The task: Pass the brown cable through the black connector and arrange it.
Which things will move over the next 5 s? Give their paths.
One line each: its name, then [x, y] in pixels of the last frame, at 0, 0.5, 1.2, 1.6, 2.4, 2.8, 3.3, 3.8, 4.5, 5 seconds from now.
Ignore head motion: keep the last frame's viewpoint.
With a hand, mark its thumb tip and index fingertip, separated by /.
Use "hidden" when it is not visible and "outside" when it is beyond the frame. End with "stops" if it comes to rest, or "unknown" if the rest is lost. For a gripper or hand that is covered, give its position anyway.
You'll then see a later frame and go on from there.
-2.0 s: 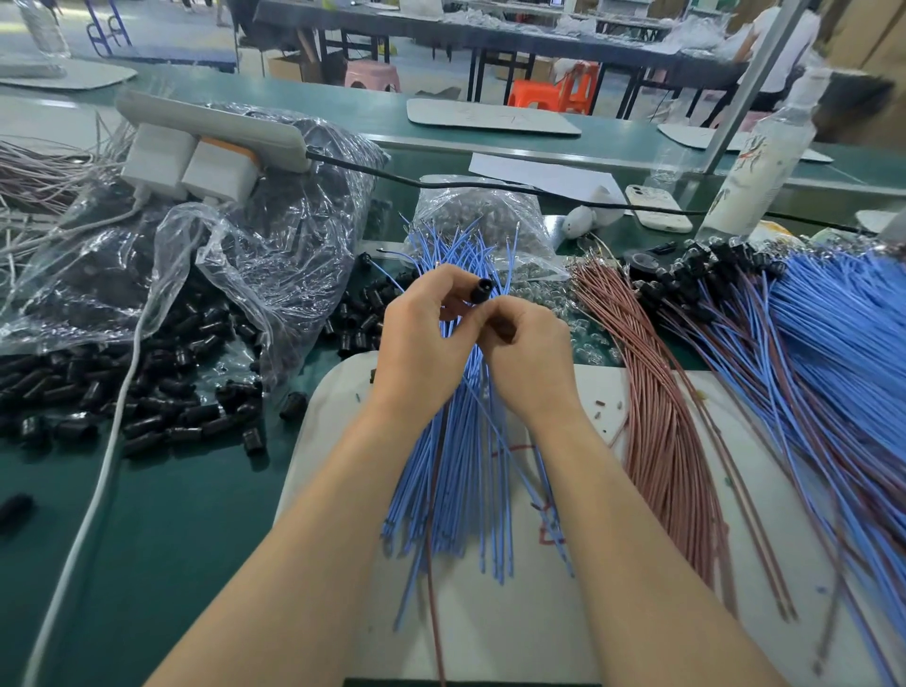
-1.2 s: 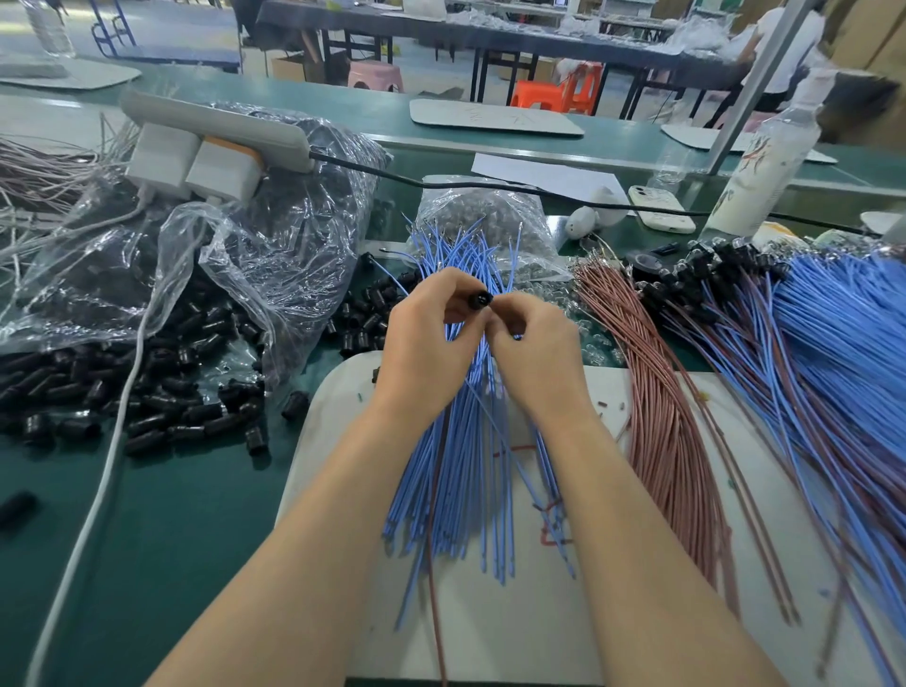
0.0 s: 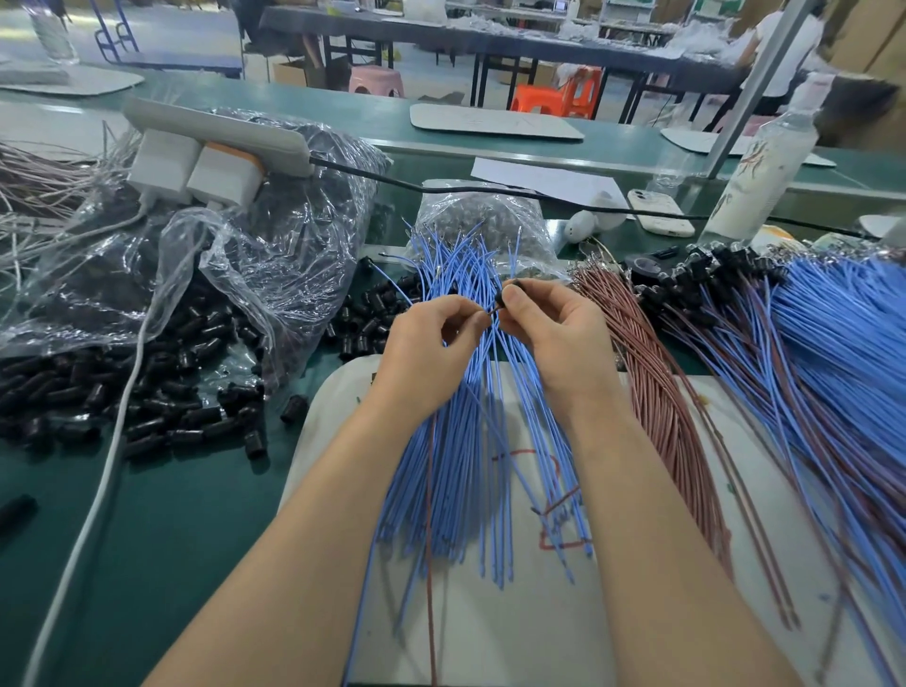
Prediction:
black connector: [501, 299] [493, 302] [492, 305] [494, 306] [483, 312] [503, 304] [477, 306] [468, 290] [486, 307] [490, 309]
left hand: [486, 310]/[491, 325] [482, 310]/[489, 323] [478, 315]/[486, 330] [476, 314]/[488, 330] [475, 317]/[482, 325] [472, 324]/[473, 338] [472, 315]/[476, 303] [475, 304]/[473, 276] [494, 323]/[501, 303] [496, 325]/[505, 304]
right hand: [504, 290]/[504, 286] [491, 296]/[490, 294] [513, 287]/[506, 288] [515, 289]/[514, 290] [485, 308]/[484, 304] [506, 300]/[502, 290] [494, 301]/[474, 292] [471, 329]/[461, 332] [486, 325]/[480, 330] [490, 322]/[482, 330]

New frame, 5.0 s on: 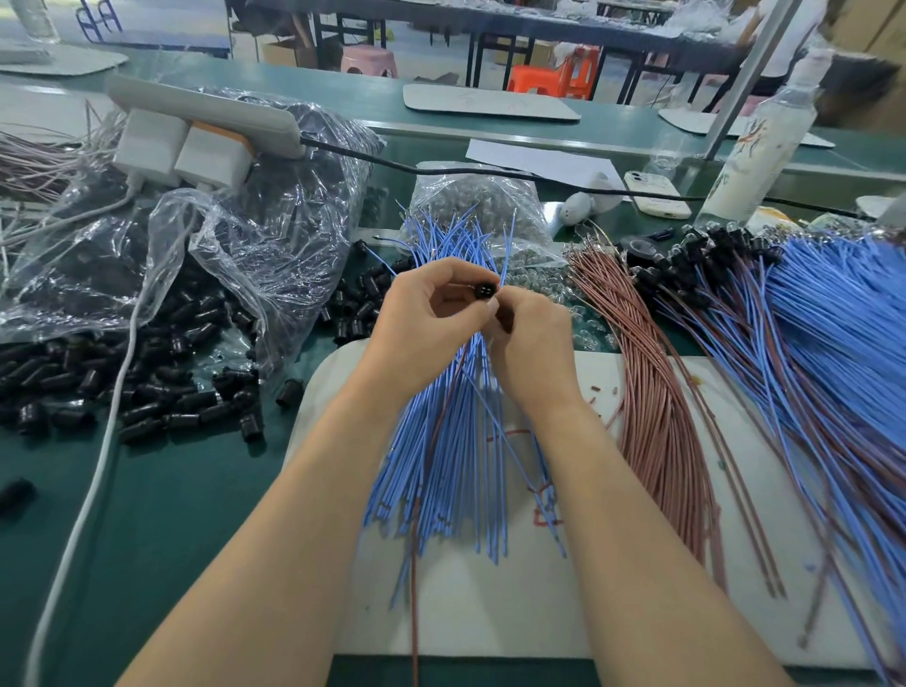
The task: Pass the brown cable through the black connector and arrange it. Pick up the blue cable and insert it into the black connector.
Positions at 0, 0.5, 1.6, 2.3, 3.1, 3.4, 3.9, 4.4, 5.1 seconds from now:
black connector: [484, 290] [470, 288] [464, 287] [471, 278] [442, 250] [439, 250] [451, 264] [466, 277] [481, 280]
brown cable: [423, 489] [423, 487] [424, 491] [422, 494] [419, 468] [412, 466] [428, 476] [429, 482] [428, 489]
left hand: [490, 307]/[499, 285] [478, 299]/[483, 282] [470, 299]/[480, 281] [472, 290]/[475, 273] [446, 255]/[447, 242] [444, 253]/[445, 243] [458, 274]/[458, 256] [467, 291]/[478, 270] [464, 298]/[470, 263]
right hand: [485, 304]/[476, 312] [596, 333]/[589, 321] [557, 299]/[566, 298] [496, 273]/[484, 261] [591, 314]/[572, 304] [589, 338]/[579, 329] [563, 331]/[564, 322] [553, 310]/[562, 314] [465, 281]/[472, 269]

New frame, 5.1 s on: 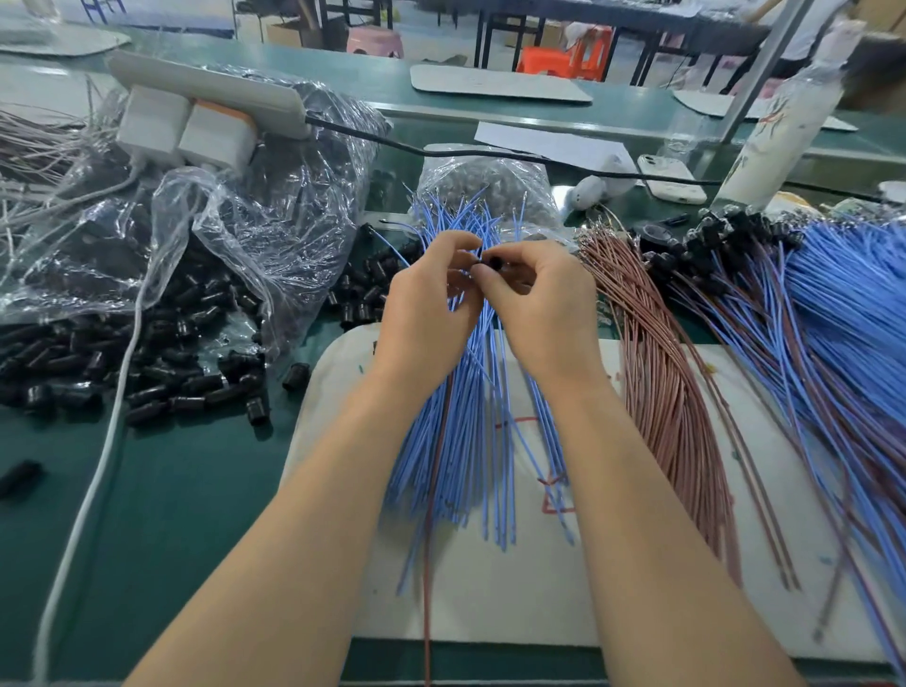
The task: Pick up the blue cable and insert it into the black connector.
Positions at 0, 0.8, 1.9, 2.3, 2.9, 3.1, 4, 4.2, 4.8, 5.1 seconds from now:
black connector: [490, 263] [468, 259] [486, 281] [488, 285] [462, 262] [461, 261] [486, 276] [488, 278] [487, 279] [484, 267]
brown cable: [435, 475] [434, 470] [425, 484] [413, 485] [374, 498] [373, 501] [377, 500] [385, 499] [391, 492] [396, 487]
small clear bulb: hidden [504, 248] [504, 273] [505, 275] [512, 253] [495, 251] [499, 264] [503, 265] [501, 267] hidden
left hand: [472, 282]/[479, 246] [463, 269]/[463, 269] [483, 292]/[494, 283] [490, 296]/[492, 289] [458, 277]/[468, 259] [456, 277]/[470, 258] [485, 283]/[494, 264] [493, 285]/[499, 282] [491, 286]/[498, 288] [493, 276]/[497, 272]
right hand: [473, 264]/[481, 252] [511, 254]/[501, 233] [508, 275]/[507, 267] [505, 280]/[504, 266] [518, 255]/[508, 243] [502, 256]/[497, 239] [506, 264]/[495, 251] [509, 269]/[507, 257] [504, 263]/[501, 264] [498, 250]/[489, 256]

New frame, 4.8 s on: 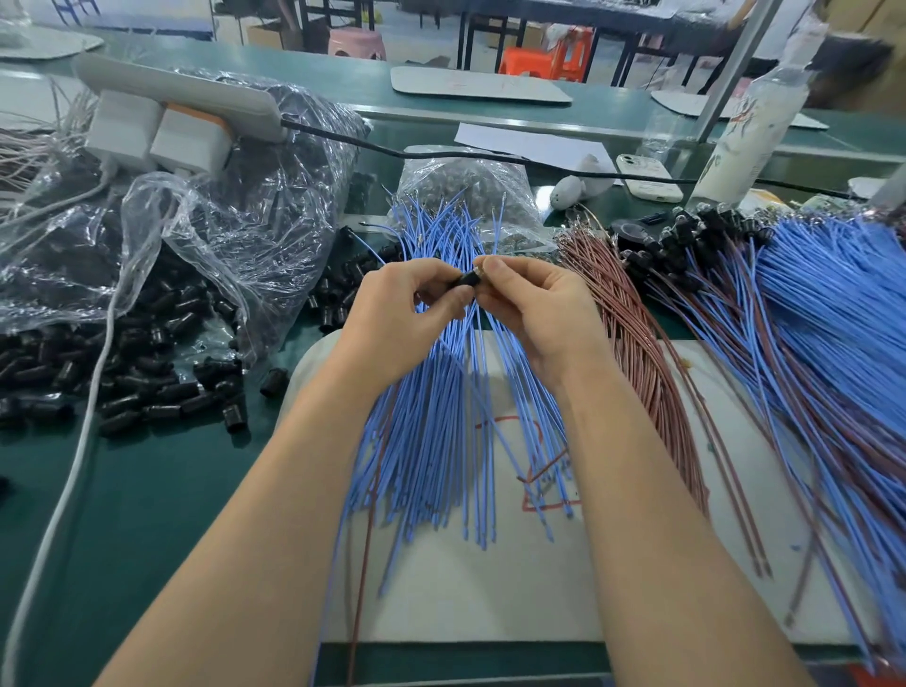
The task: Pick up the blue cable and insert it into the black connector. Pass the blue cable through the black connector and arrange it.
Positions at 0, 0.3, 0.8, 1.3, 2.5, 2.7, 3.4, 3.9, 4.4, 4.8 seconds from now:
brown cable: [374, 496] [378, 490] [813, 93] hidden hidden hidden hidden hidden hidden hidden
blue cable: [338, 538] [339, 539] [818, 79] hidden hidden hidden hidden hidden hidden hidden
bundle of blue cables: [439, 385] [439, 385] [439, 385] [439, 385] [439, 385] [439, 385] [427, 365] [445, 364] [444, 376] [444, 376]
black connector: hidden hidden hidden hidden [430, 233] [406, 236] hidden hidden hidden hidden
blue cable: hidden hidden hidden hidden hidden hidden [356, 389] [356, 389] [356, 389] [341, 417]
left hand: [469, 288]/[476, 289] [471, 277]/[475, 274] outside [755, 309]/[735, 320] [381, 225]/[391, 242] [414, 241]/[416, 247] [397, 326]/[380, 362] [388, 285]/[370, 320] [353, 262]/[343, 289] [353, 303]/[359, 340]
right hand: [482, 264]/[478, 265] [476, 252]/[467, 258] [859, 181]/[847, 186] [797, 322]/[795, 315] [418, 254]/[423, 218] [407, 268]/[422, 226] [484, 301]/[486, 327] [486, 299]/[488, 315] [389, 324]/[415, 333] [384, 314]/[392, 297]

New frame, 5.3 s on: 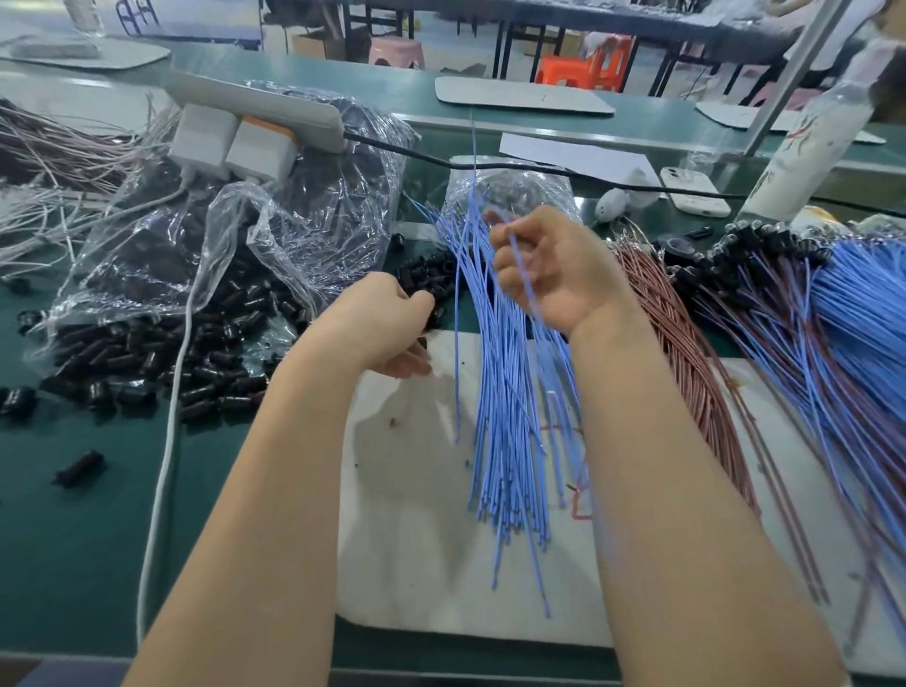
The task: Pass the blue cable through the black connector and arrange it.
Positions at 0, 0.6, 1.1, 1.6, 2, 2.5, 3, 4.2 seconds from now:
black connector: hidden hidden [497, 215] [414, 170] [475, 205] [491, 237] [482, 259] [489, 272]
blue cable: [524, 276] [492, 304] [465, 328] [427, 216] [489, 284] [486, 330] [676, 228] [655, 241]
left hand: [417, 299]/[415, 330] [493, 241]/[497, 264] [498, 231]/[512, 237] [428, 185]/[435, 192] [477, 220]/[478, 225] [496, 249]/[496, 254] [484, 272]/[483, 253] [491, 282]/[496, 261]
right hand: [500, 246]/[489, 228] [512, 248]/[502, 249] [554, 250]/[539, 254] [460, 307]/[459, 294] [460, 325]/[454, 333] [477, 334]/[475, 336] [615, 233]/[615, 231] [580, 234]/[582, 234]

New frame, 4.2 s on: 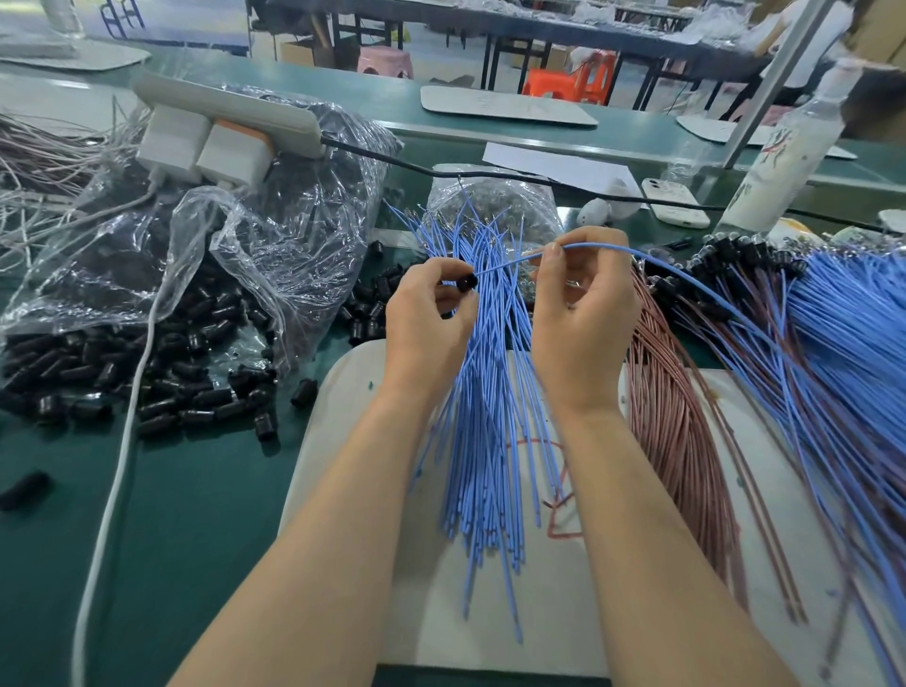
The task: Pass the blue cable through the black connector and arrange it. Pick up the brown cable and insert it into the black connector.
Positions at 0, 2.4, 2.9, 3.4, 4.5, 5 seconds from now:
black connector: [466, 282] [467, 256] [456, 254] [446, 252] [455, 253] [469, 250]
blue cable: [630, 252] [439, 531] [439, 538] [449, 511] [426, 456] [437, 479]
left hand: [468, 292]/[473, 271] [464, 266]/[470, 273] unknown
right hand: [556, 243]/[557, 244] [457, 324]/[452, 347] [464, 312]/[459, 332] [442, 342]/[446, 367] [645, 316]/[638, 308] [496, 304]/[498, 305]

